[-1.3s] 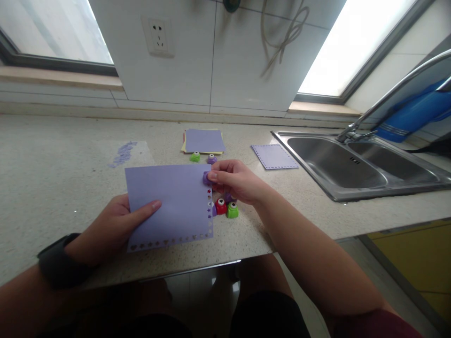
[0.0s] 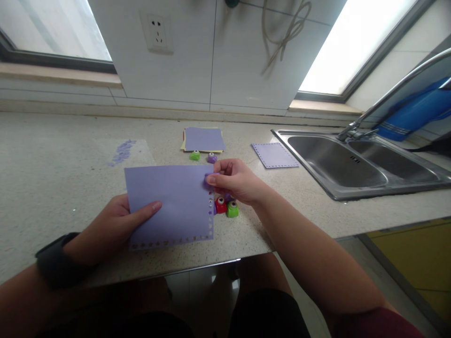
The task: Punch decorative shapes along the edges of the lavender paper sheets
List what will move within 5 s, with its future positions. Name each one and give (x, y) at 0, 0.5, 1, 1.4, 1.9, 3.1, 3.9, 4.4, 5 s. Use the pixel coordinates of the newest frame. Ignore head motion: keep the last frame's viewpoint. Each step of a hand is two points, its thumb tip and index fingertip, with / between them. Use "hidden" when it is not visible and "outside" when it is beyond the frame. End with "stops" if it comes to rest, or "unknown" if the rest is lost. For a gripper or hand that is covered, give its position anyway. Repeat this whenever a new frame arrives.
lavender paper sheet with punched edges: (171, 206) (171, 206) (171, 205) (172, 205) (173, 205) (208, 157) (204, 150) (200, 154) (210, 132)
purple craft punch: (209, 180) (210, 179) (210, 180) (210, 180) (218, 169) hidden hidden hidden hidden
left hand: (161, 204)/(166, 195) (161, 203)/(167, 194) (160, 205)/(166, 194) (161, 205)/(167, 196) (161, 203)/(167, 195) (176, 150)/(191, 129) (184, 146)/(187, 151) (186, 147)/(188, 147) (191, 146)/(192, 148)
right hand: (205, 179)/(217, 180) (205, 179)/(218, 179) (204, 181)/(217, 179) (205, 183)/(219, 179) (215, 165)/(220, 170) (228, 155)/(218, 153) (229, 135)/(229, 144) (223, 145)/(225, 151) (227, 142)/(224, 144)

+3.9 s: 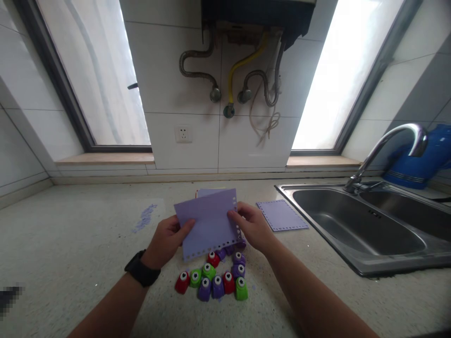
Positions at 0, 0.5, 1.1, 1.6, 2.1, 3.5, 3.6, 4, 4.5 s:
lavender paper sheet with punched edges: (210, 223) (207, 226) (215, 206) (212, 206) (209, 209) (192, 199) (190, 198) (197, 202) (207, 224)
red craft punch: hidden hidden (230, 235) (230, 235) (230, 235) (240, 208) (241, 208) (230, 220) (234, 224)
left hand: (194, 221)/(197, 223) (196, 221)/(198, 218) (200, 220)/(201, 219) (195, 217)/(196, 218) (199, 222)/(201, 221) (195, 218)/(195, 214) (195, 218)/(195, 213) (203, 220)/(203, 213) (188, 219)/(192, 211)
right hand: (229, 212)/(231, 217) (225, 219)/(228, 222) (229, 214)/(227, 213) (233, 212)/(231, 215) (230, 215)/(230, 219) (237, 215)/(238, 203) (236, 218)/(239, 205) (226, 233)/(230, 216) (233, 238)/(231, 222)

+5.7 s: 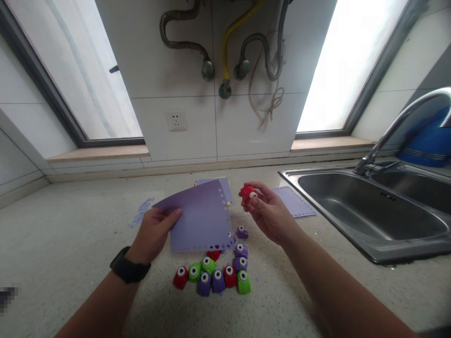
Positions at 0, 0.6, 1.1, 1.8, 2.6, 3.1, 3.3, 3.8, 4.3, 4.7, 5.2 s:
lavender paper sheet with punched edges: (198, 218) (200, 231) (200, 229) (200, 223) (201, 223) (199, 224) (200, 229) (195, 232) (192, 238) (189, 238) (189, 242)
red craft punch: (247, 193) (250, 196) (250, 199) (248, 201) (245, 202) (242, 202) (239, 205) (237, 209) (235, 215) (233, 218) (230, 220)
left hand: (183, 210)/(183, 210) (188, 216)/(188, 212) (188, 215)/(187, 212) (184, 217)/(185, 213) (180, 218)/(184, 213) (186, 213)/(186, 210) (188, 213)/(188, 209) (187, 214)/(188, 209) (186, 219)/(188, 212) (184, 219)/(187, 212) (185, 224)/(189, 211)
right hand: (249, 199)/(248, 186) (242, 211)/(251, 190) (242, 211)/(252, 192) (241, 214)/(251, 196) (238, 217)/(247, 195) (241, 208)/(240, 196) (240, 204)/(236, 204) (238, 207)/(235, 208) (233, 212)/(233, 215) (231, 216)/(232, 219) (229, 218)/(228, 222)

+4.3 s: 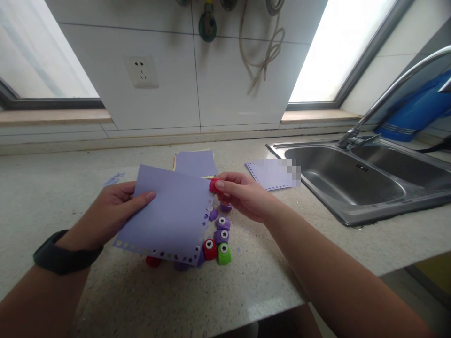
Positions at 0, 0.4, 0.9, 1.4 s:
lavender paper sheet with punched edges: (166, 214) (163, 215) (163, 219) (160, 223)
red craft punch: (216, 187) (213, 190) (210, 193) (209, 196)
left hand: (157, 195)/(161, 187) (155, 194)/(160, 187) (156, 200)/(162, 185) (160, 204)/(162, 191)
right hand: (213, 184)/(214, 188) (211, 188)/(212, 192) (208, 191)/(208, 195) (205, 195)/(207, 199)

